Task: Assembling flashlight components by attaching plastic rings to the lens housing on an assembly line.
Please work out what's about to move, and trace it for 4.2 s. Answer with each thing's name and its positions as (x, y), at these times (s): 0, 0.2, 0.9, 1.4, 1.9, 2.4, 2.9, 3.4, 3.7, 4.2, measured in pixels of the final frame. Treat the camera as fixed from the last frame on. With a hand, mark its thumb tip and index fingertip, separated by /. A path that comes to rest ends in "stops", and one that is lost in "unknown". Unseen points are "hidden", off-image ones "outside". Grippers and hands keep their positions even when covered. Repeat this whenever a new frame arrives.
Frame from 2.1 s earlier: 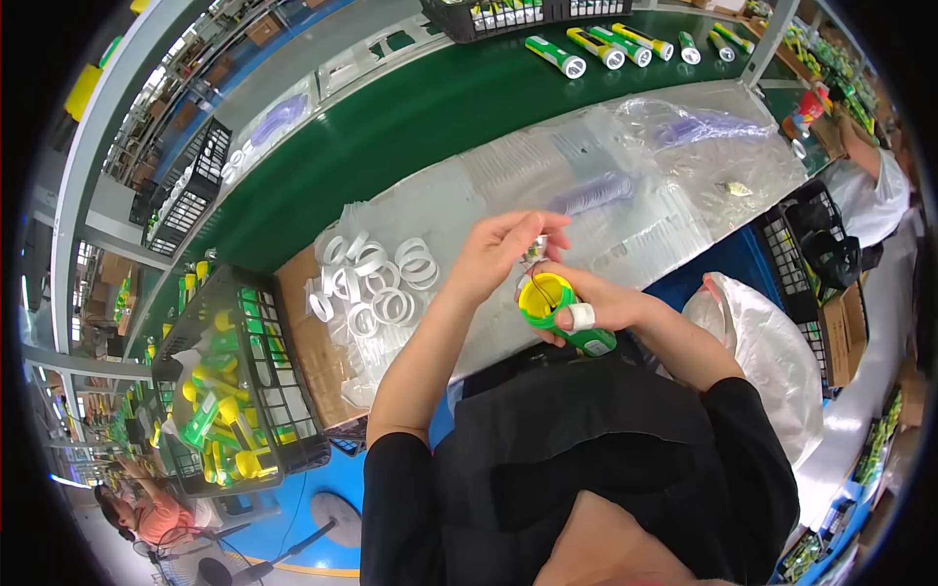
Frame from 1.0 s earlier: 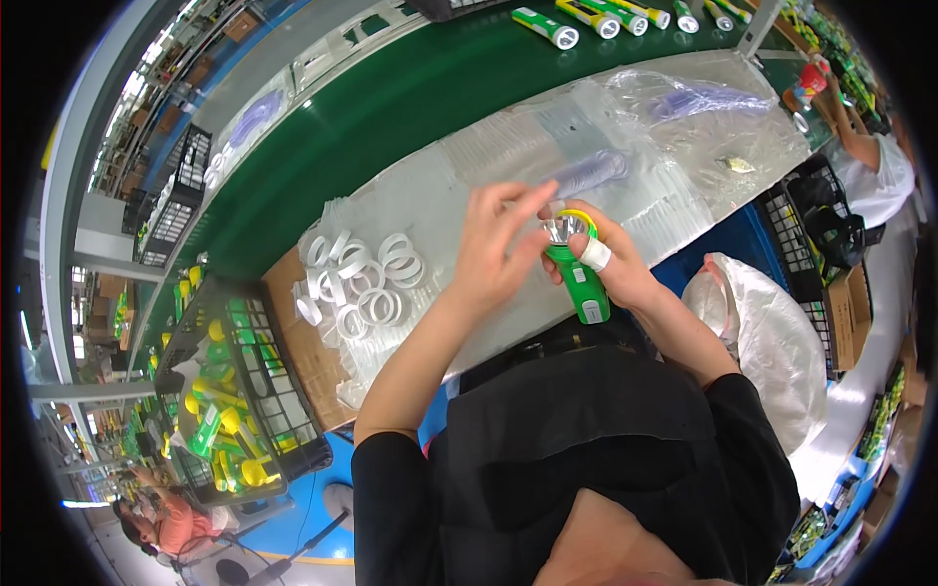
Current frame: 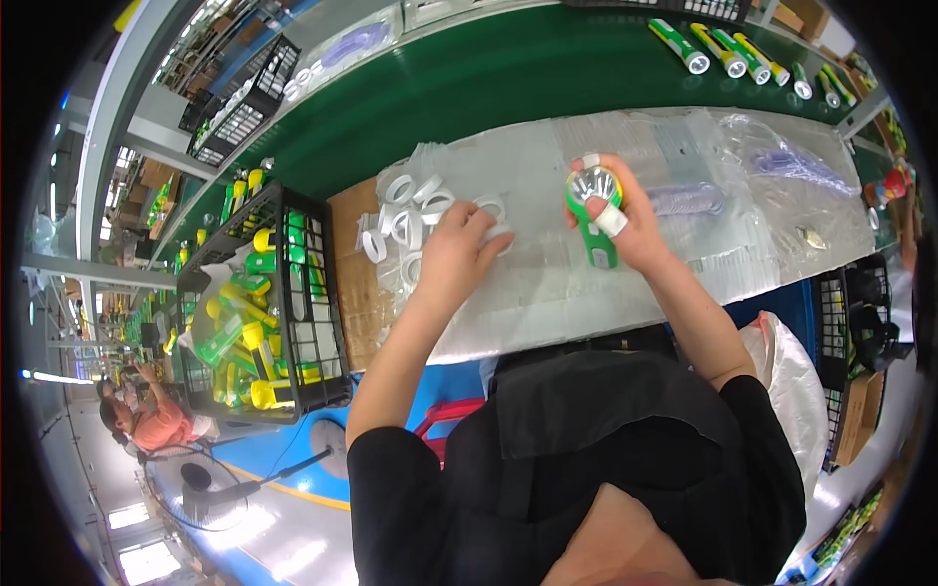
green and yellow flashlight: (595, 217) (589, 215) (589, 225) (599, 230) (598, 230) (607, 237) (617, 233) (624, 219) (621, 220) (599, 211)
white plastic ring: (488, 212) (519, 205) (571, 173) (622, 194) (622, 182) (615, 192) (644, 182) (647, 176) (644, 178) (590, 182)
left hand: (506, 243)/(493, 227) (517, 231)/(509, 217) (587, 215)/(589, 178) (637, 224)/(638, 188) (647, 226)/(653, 191) (644, 220)/(652, 189) (651, 219)/(651, 186) (653, 223)/(654, 187) (646, 219)/(648, 183) (617, 204)/(584, 186)
right hand: (586, 196)/(577, 164) (583, 199)/(573, 169) (588, 188)/(586, 146) (661, 218)/(648, 187) (653, 217)/(673, 188) (626, 206)/(652, 170) (636, 205)/(666, 168) (653, 229)/(665, 173) (637, 230)/(662, 177) (569, 249)/(584, 223)

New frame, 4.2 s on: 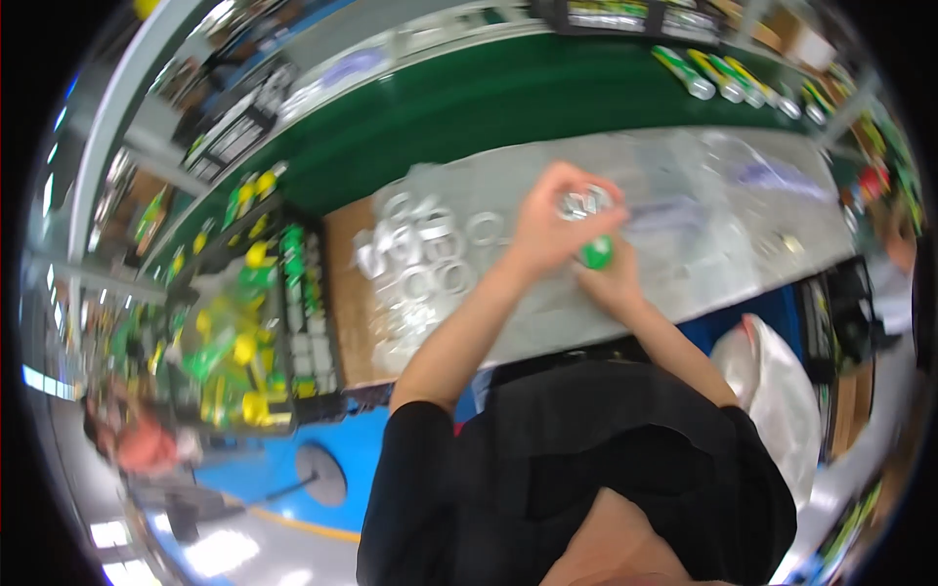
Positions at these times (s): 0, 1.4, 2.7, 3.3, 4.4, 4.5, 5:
green and yellow flashlight: (591, 231) (656, 86) stops
green and yellow flashlight: hidden (242, 242) (649, 319) (707, 312) (670, 288) (666, 287) (597, 299)
white plastic ring: (583, 204) (648, 95) stops
clear plastic lens: hidden hidden hidden hidden (655, 253) (653, 252) (584, 259)
left hand: (615, 216)/(585, 200) (251, 263)/(249, 264) (647, 275)/(666, 255) (676, 252)/(690, 213) (644, 265)/(649, 221) (641, 270)/(650, 224) (579, 268)/(596, 238)
right hand: (566, 263)/(580, 239) (562, 169)/(544, 162) (637, 270)/(618, 254) (719, 289)/(696, 269) (677, 271)/(642, 244) (667, 272)/(637, 244) (578, 271)/(563, 247)

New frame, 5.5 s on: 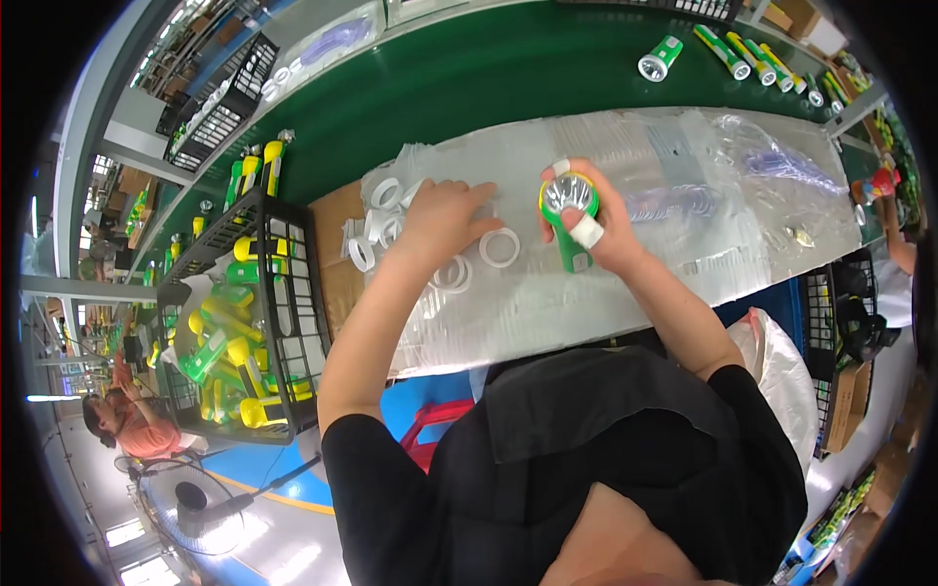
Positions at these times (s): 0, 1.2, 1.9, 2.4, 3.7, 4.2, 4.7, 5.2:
green and yellow flashlight: (570, 220) (594, 226) (601, 222) (592, 229) (594, 231) (604, 229) (571, 130) (635, 39)
green and yellow flashlight: (271, 166) (271, 166) (271, 166) (271, 166) (271, 166) (271, 166) (271, 166) (301, 145)
white plastic ring: (482, 205) (606, 180) (620, 189) (613, 180) (613, 176) (627, 189) hidden hidden
left hand: (493, 224)/(487, 183) (610, 228)/(609, 186) (626, 226)/(620, 190) (617, 214)/(615, 177) (621, 214)/(616, 181) (620, 223)/(626, 164) (587, 175)/(560, 128) (315, 161)/(284, 154)
right hand: (560, 211)/(549, 176) (627, 209)/(608, 157) (653, 198)/(632, 175) (618, 215)/(628, 164) (608, 184)/(630, 149) (629, 205)/(631, 166) (590, 113)/(578, 97) (647, 49)/(669, 43)

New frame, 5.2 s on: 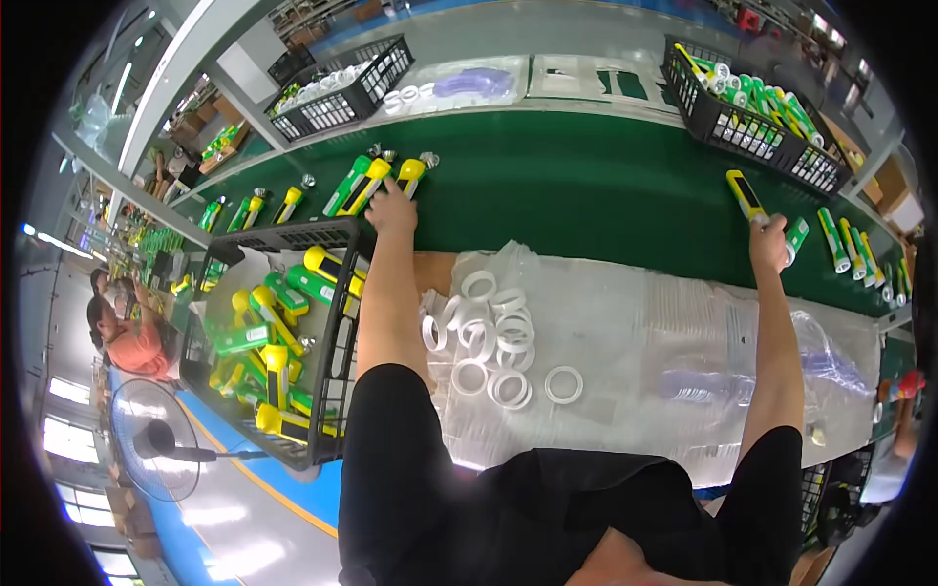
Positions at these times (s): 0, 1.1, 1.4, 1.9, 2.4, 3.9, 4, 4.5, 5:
green and yellow flashlight: (746, 198) (785, 244) stops
green and yellow flashlight: (407, 180) (668, 502) (661, 506) (688, 494) (643, 500) (660, 457) (666, 456) (665, 447) (664, 440)
white plastic ring: (563, 385) (563, 385) (563, 385) (563, 385) (563, 385) (654, 371) (674, 370) (683, 369) (693, 357)
clear plastic lens: hidden hidden hidden (670, 371) (643, 450) hidden hidden hidden hidden
left hand: (414, 198)/(387, 177) (669, 387)/(683, 394) (668, 455)/(691, 430) (659, 391)/(678, 358) (630, 452)/(658, 433) (639, 417)/(665, 390) (655, 421)/(684, 393) (676, 418)/(688, 391) (685, 410)/(699, 385)
right hand: (753, 214)/(774, 212) (654, 455)/(638, 418) (655, 441)/(658, 406) (703, 443)/(681, 409) (634, 453)/(621, 425) (656, 410)/(679, 360) (676, 404)/(697, 375) (712, 400)/(698, 379) (699, 387)/(717, 365)

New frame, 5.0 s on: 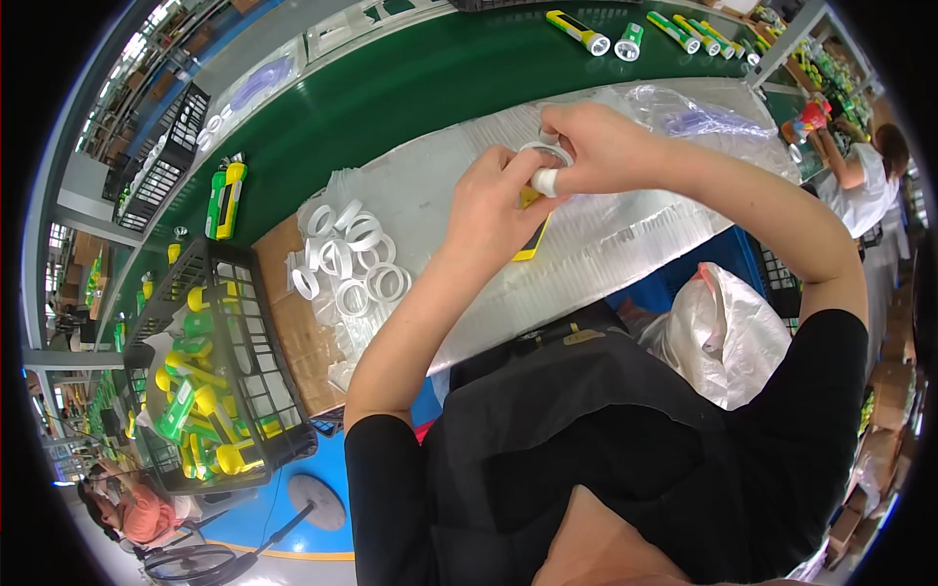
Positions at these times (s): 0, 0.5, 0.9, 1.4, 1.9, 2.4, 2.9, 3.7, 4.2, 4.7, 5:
green and yellow flashlight: (532, 217) (531, 222) (526, 220) (526, 217) (488, 151) (522, 26) (553, 26) stops
green and yellow flashlight: (230, 198) (230, 198) (230, 198) (230, 198) (230, 198) (245, 173) (402, 84) (573, 282) (606, 249) (559, 269) (522, 294)
white plastic ring: (544, 163) (541, 164) (535, 162) (538, 159) (550, 111) (560, 71) (567, 37) stops
clear plastic lens: hidden hidden hidden hidden hidden hidden hidden hidden (532, 194) (532, 241) (514, 250)
left hand: (558, 200)/(550, 167) (558, 201)/(547, 171) (554, 197)/(541, 166) (548, 193)/(539, 156) (527, 188)/(512, 152) (264, 194)/(239, 184) (425, 140)/(396, 117) (550, 238)/(563, 224) (545, 211)/(533, 172) (520, 254)/(537, 216) (504, 259)/(515, 223)
right hand: (555, 172)/(560, 145) (558, 172)/(559, 137) (548, 185)/(561, 140) (537, 178)/(544, 145) (518, 125)/(504, 112) (541, 33)/(560, 28) (439, 104)/(441, 95) (530, 254)/(516, 226) (600, 212)/(570, 198) (535, 253)/(510, 236) (508, 254)/(485, 223)

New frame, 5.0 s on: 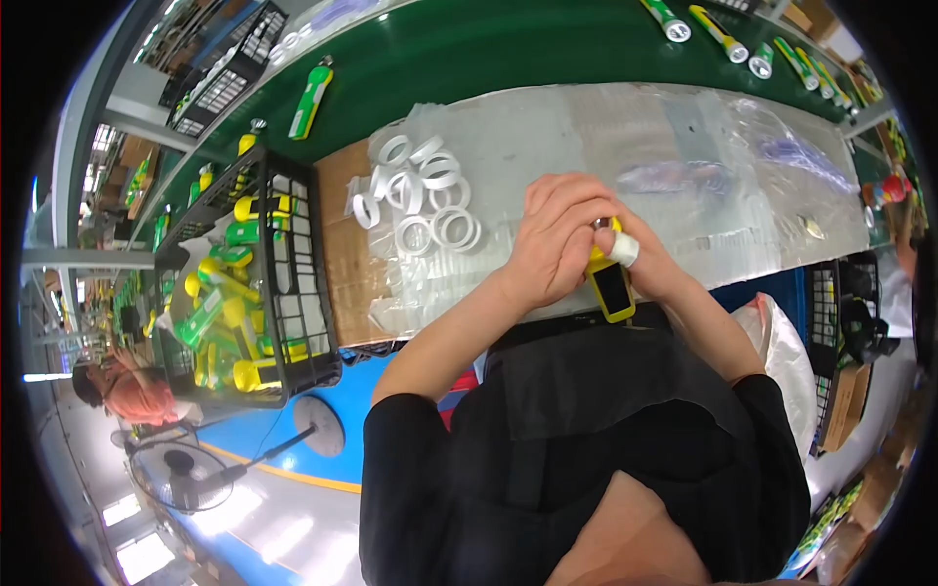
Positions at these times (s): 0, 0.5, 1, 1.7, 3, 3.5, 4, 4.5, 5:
green and yellow flashlight: (610, 272) (601, 174) (610, 193) (646, 195) (654, 218) (647, 211) (631, 196) (584, 119) (634, 15)
white plastic ring: (456, 229) (456, 218) (575, 151) (644, 152) (649, 156) (644, 154) (618, 149) (550, 147) (624, 46)
clear plastic lens: (601, 226) (600, 148) hidden hidden hidden hidden hidden hidden hidden
left hand: (589, 232)/(609, 199) (459, 247)/(458, 226) (577, 198)/(576, 159) (645, 196)/(635, 156) (652, 191)/(646, 155) (648, 190)/(643, 156) (623, 181)/(611, 152) (605, 153)/(585, 104) (363, 110)/(334, 89)
right hand: (593, 228)/(575, 190) (595, 163)/(575, 130) (576, 181)/(569, 135) (670, 179)/(650, 137) (654, 183)/(667, 150) (643, 171)/(673, 145) (609, 200)/(623, 160) (570, 170)/(560, 132) (634, 37)/(619, 21)

